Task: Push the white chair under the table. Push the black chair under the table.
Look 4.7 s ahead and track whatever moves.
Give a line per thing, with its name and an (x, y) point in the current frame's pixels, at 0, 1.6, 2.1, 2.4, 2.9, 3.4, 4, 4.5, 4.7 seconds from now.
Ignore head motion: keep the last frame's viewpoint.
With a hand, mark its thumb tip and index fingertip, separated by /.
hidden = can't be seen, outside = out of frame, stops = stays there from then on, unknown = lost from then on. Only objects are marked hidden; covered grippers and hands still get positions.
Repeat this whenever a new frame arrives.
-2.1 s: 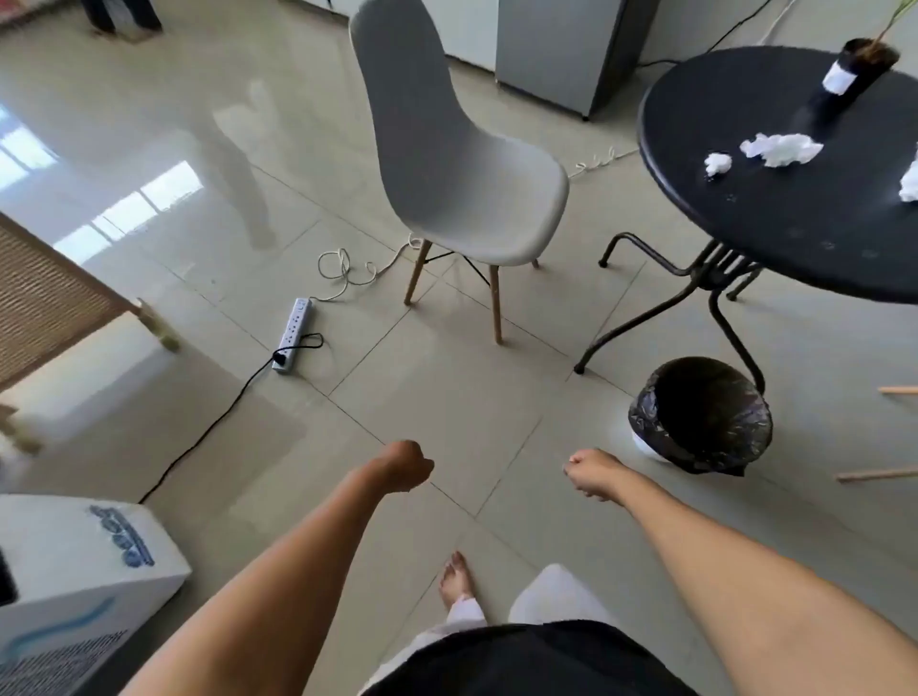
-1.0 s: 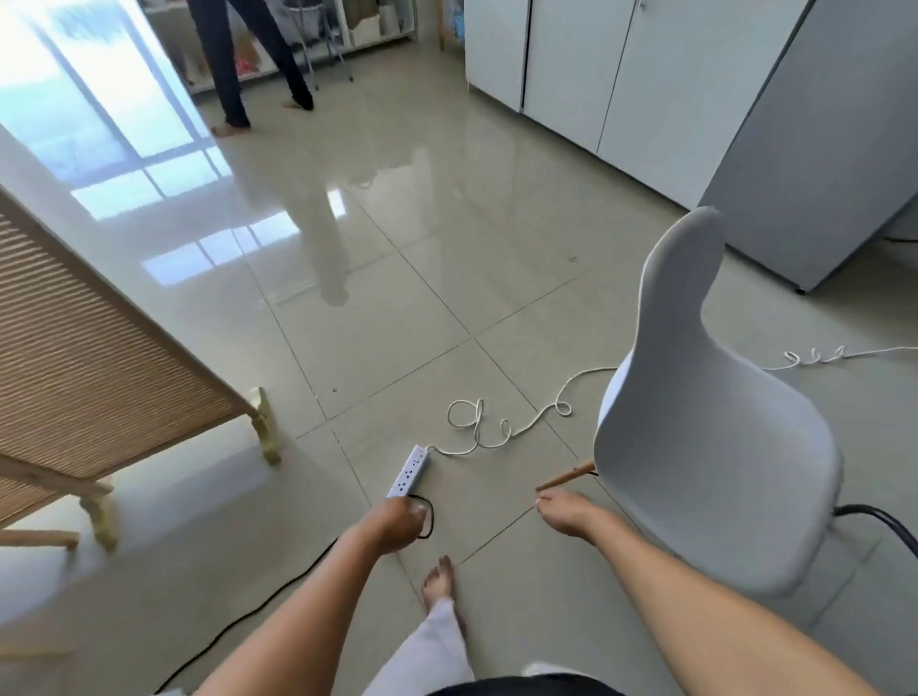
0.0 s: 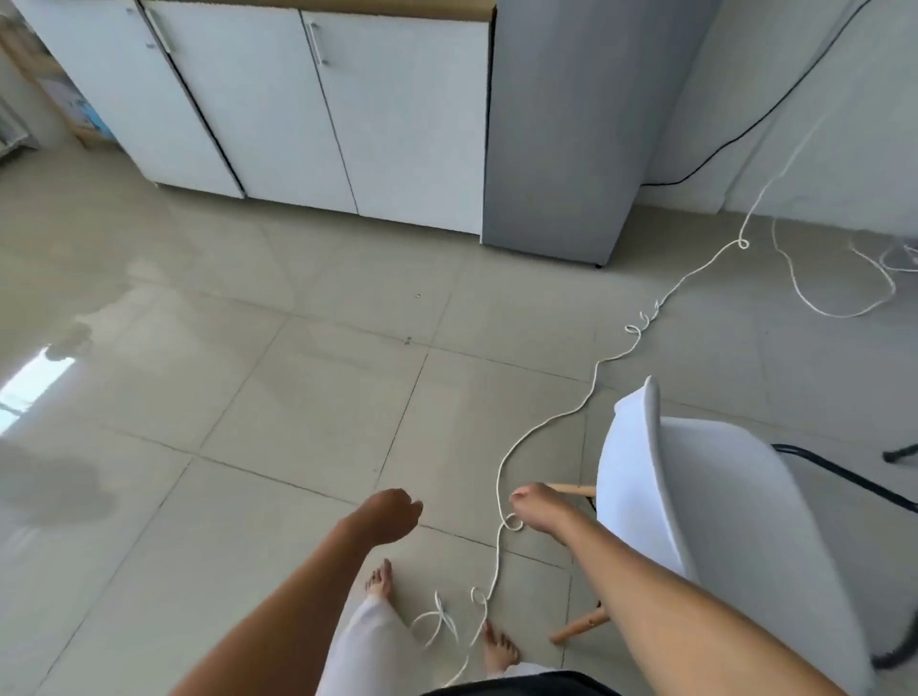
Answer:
white chair: (703, 524) (696, 542) (728, 545) (745, 547) (799, 537) (811, 547) (807, 501) stops
left hand: (417, 492)/(405, 499) (659, 405)/(650, 407) unknown
right hand: (527, 501)/(517, 515) (716, 614)/(697, 638) unknown

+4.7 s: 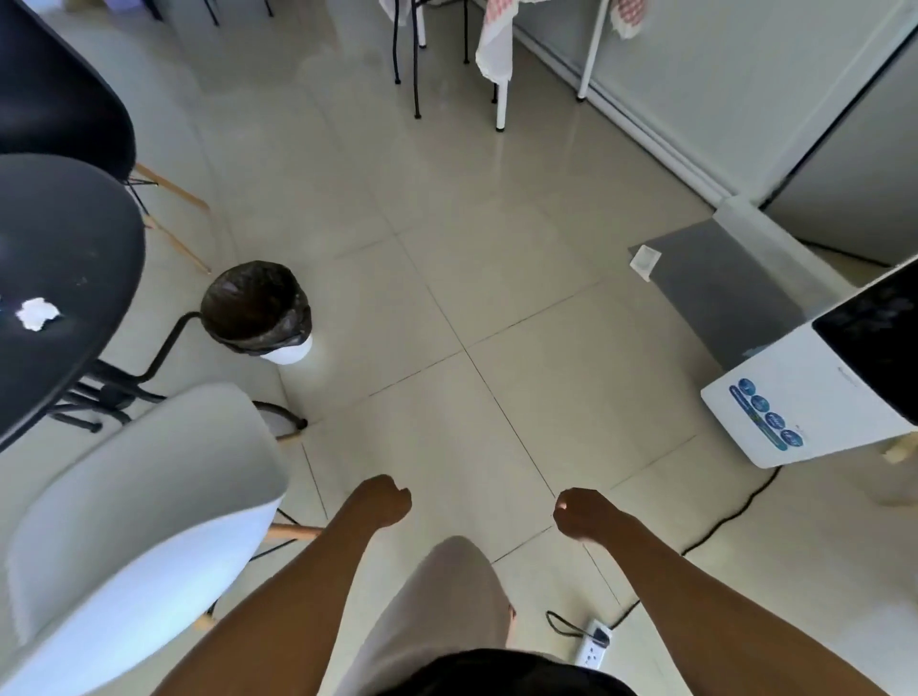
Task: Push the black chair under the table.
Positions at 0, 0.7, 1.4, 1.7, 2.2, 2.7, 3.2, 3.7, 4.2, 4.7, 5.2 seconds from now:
black chair with wooden legs: (60, 100) (60, 100) (60, 100) (60, 100) (60, 100) (60, 100) (60, 100) (60, 100) (60, 100) (38, 123) (39, 124)
left hand: (401, 489)/(384, 504) (399, 236)/(388, 241) (338, 112)/(332, 128) (289, 73)/(287, 91) (213, 29)/(212, 49) (151, 19)/(151, 39) (82, 13)/(87, 35) (51, 34)/(68, 51) (47, 30)/(69, 43) (34, 18)/(37, 39) (32, 26)/(19, 21)
right hand: (567, 513)/(558, 518) (498, 226)/(500, 229) (407, 79)/(412, 93) (359, 45)/(365, 59) outside/(272, 13) outside outside outside/(7, 12) outside outside outside

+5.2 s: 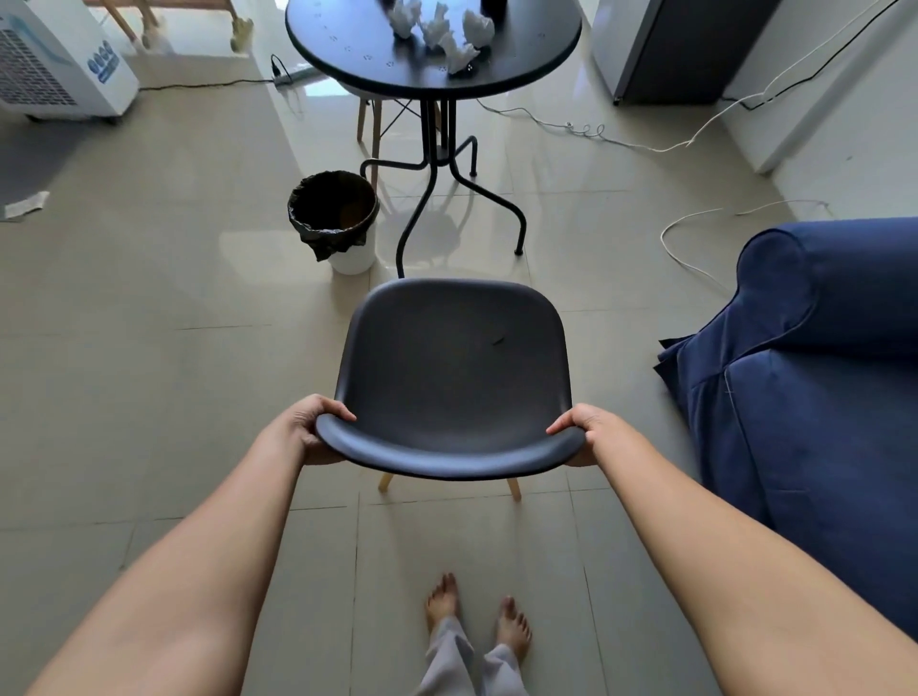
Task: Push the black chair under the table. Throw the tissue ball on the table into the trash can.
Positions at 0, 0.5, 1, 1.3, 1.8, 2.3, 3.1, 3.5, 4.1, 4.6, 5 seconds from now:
black chair with wooden legs: (453, 387) (467, 342) (479, 249) (475, 232) (470, 225) (451, 223) stops
left hand: (348, 426)/(364, 433) (380, 345)/(390, 353) (421, 233)/(424, 247) (421, 208)/(421, 223) (421, 202)/(416, 221) (368, 221)/(350, 242) (146, 508)/(143, 524) (84, 380)/(84, 408) (49, 205)/(53, 222) (120, 104)/(122, 120) (186, 52)/(186, 63)
right hand: (550, 445)/(552, 447) (583, 338)/(567, 338) (575, 234)/(579, 239) (563, 199)/(562, 210) (549, 193)/(549, 205) (547, 225)/(553, 230) (262, 415)/(277, 417) (189, 321)/(212, 332) (142, 196)/(153, 213) (184, 115)/(193, 132) (220, 58)/(205, 47)

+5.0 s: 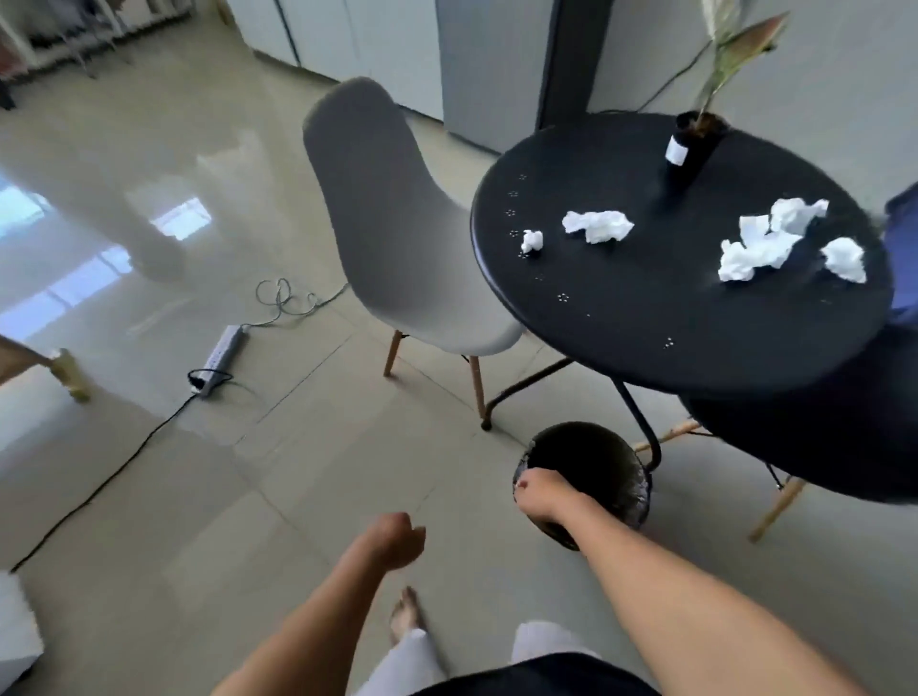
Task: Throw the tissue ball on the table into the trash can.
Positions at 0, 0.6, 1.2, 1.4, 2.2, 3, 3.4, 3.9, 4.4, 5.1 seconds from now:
small tissue ball: (532, 241) (532, 241) (532, 241) (535, 238) (594, 285) (580, 462) (575, 459) (571, 469) hidden hidden
elongated crumpled tissue: (598, 225) (598, 225) (590, 228) (580, 237) (665, 325) (594, 519) (580, 492) stops
left hand: (416, 524)/(397, 531) (482, 311)/(469, 316) (531, 247)/(542, 223) (531, 242)/(547, 235) (582, 275)/(592, 286) (579, 457)/(582, 460) (579, 462)/(587, 457) (571, 471)/(588, 467) (676, 441)/(670, 440) (679, 228)/(669, 235)
right hand: (524, 490)/(528, 502) (605, 358)/(594, 367) (575, 204)/(617, 199) (569, 210)/(599, 201) (661, 309)/(646, 306) (609, 509)/(617, 509) (566, 516)/(592, 511) (571, 531)/(590, 526) (731, 506)/(732, 517) (755, 250)/(751, 252)

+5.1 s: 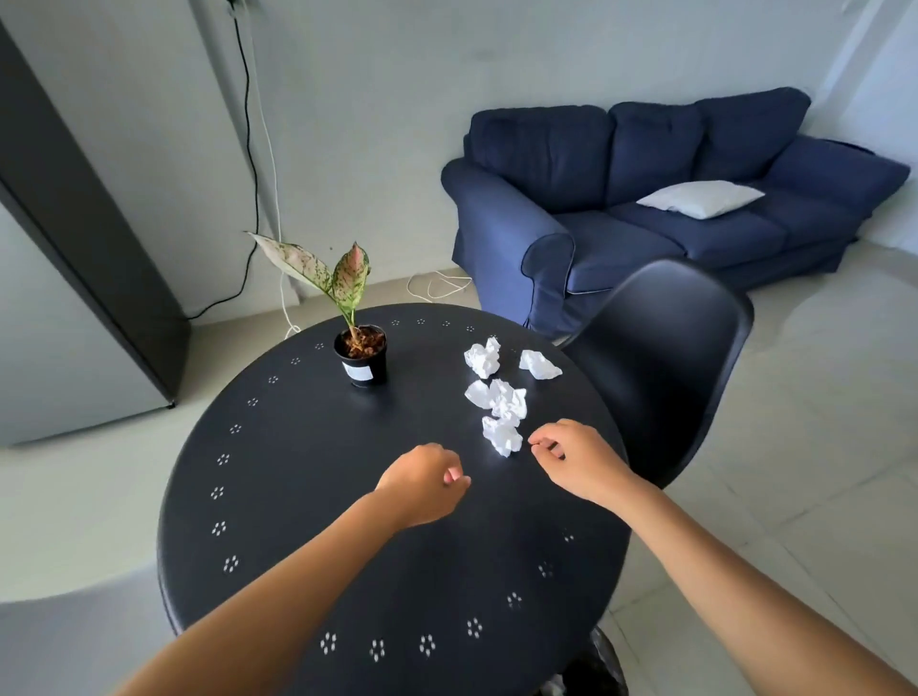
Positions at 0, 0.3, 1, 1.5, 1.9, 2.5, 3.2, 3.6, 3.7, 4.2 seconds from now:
crumpled white tissue: (502, 435) (502, 435) (515, 461) (591, 537) outside outside hidden hidden hidden hidden
crumpled white tissue: (498, 399) (498, 399) (507, 418) (650, 515) outside outside hidden hidden hidden hidden
left hand: (465, 475)/(458, 481) (492, 456)/(493, 432) (498, 463)/(507, 458) (578, 541)/(588, 522) outside/(664, 676) outside outside/(619, 685) (664, 540)/(645, 536) (634, 481)/(617, 481) (488, 347)/(481, 341)
right hand: (534, 445)/(526, 441) (528, 390)/(500, 374) (525, 409)/(520, 412) (640, 523)/(666, 533) outside/(766, 695) outside/(631, 691) outside (729, 568)/(707, 555) (713, 505)/(694, 498) (582, 357)/(572, 348)

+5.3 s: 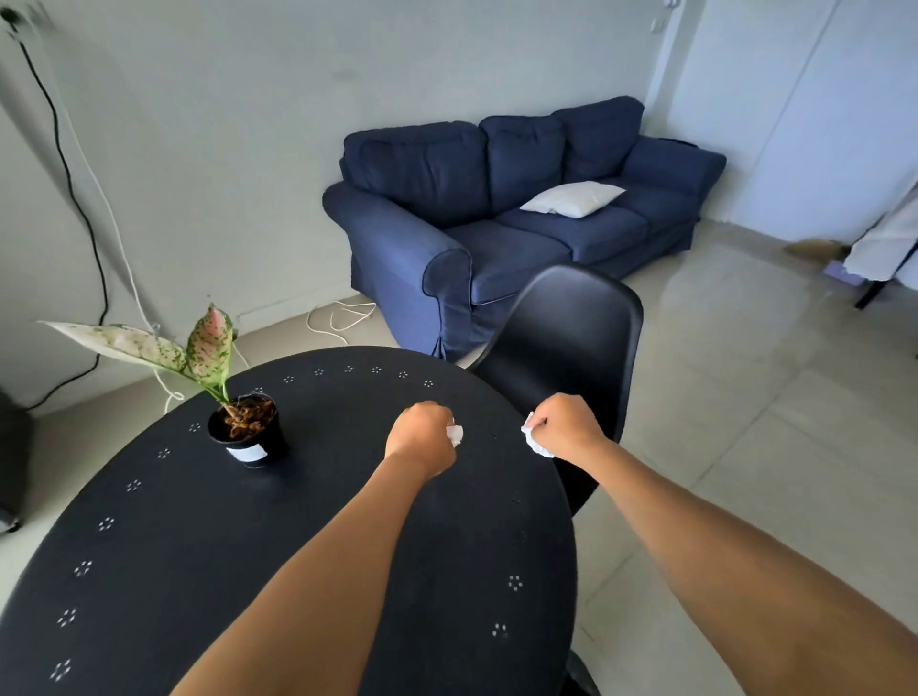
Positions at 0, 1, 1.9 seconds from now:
round tissue ball: (453, 433) outside hidden
pointed tissue wad: (535, 435) outside hidden
left hand: (441, 437)/(442, 446) outside outside
right hand: (542, 428)/(531, 437) outside outside

